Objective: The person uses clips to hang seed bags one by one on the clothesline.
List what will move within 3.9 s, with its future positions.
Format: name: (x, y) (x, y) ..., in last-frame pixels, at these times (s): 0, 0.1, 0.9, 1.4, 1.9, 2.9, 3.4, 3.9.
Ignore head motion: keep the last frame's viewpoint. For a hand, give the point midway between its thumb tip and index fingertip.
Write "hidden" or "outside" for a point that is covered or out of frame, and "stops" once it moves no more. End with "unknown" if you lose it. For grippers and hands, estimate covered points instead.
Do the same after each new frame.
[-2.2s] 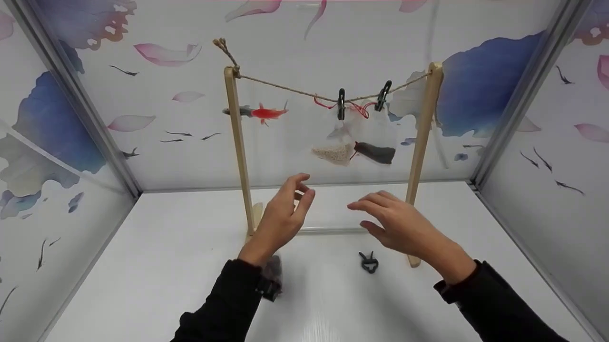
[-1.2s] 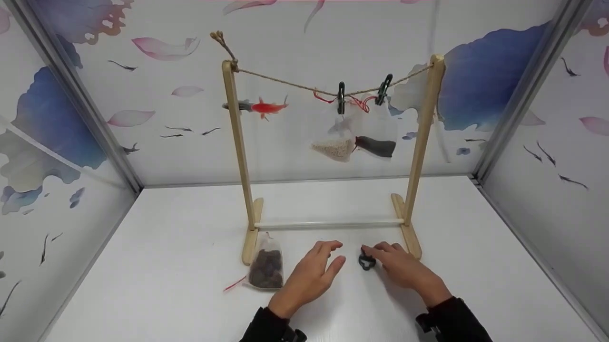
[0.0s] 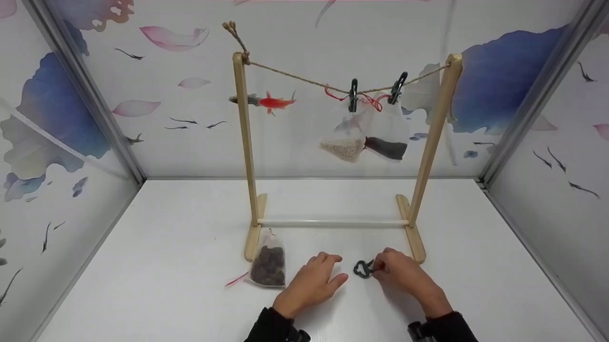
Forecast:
dark green plastic clip: (364, 269) (363, 270) (347, 267) (346, 267) (344, 263) (354, 258) (353, 256) (356, 253)
left hand: (348, 268) (349, 270) (352, 266) (353, 268) (350, 264) (358, 260) stops
right hand: (378, 274) (377, 275) (363, 273) (360, 274) (358, 266) (363, 260) (362, 256) (365, 254)

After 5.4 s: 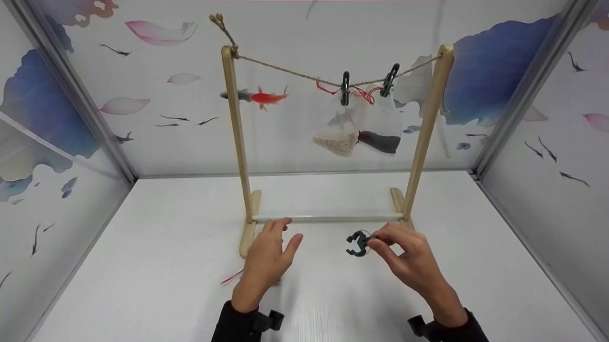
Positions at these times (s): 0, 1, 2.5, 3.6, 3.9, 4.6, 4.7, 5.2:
mesh bag of large dark brown seeds: hidden (269, 258) (274, 259) (277, 241) (279, 233) (281, 223) stops
left hand: (303, 229) (270, 247) (276, 255) (276, 236) (277, 228) (276, 218) stops

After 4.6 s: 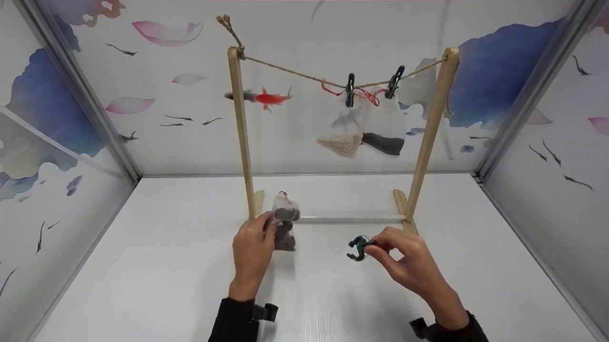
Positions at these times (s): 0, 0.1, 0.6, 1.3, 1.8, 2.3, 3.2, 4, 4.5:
dark green plastic clip: (360, 248) (359, 248) (357, 249) (344, 191) (331, 84) (317, 71) (305, 78) (304, 80) (303, 87)
mesh bag of large dark brown seeds: (285, 223) (285, 222) (289, 222) (295, 181) (296, 127) (293, 116) (294, 110) (297, 121) (301, 135)
left hand: (279, 218) (280, 217) (283, 217) (289, 173) (291, 122) (286, 109) (287, 105) (292, 113) (294, 127)
right hand: (371, 251) (371, 251) (369, 251) (356, 196) (344, 92) (332, 64) (319, 72) (315, 80) (322, 112)

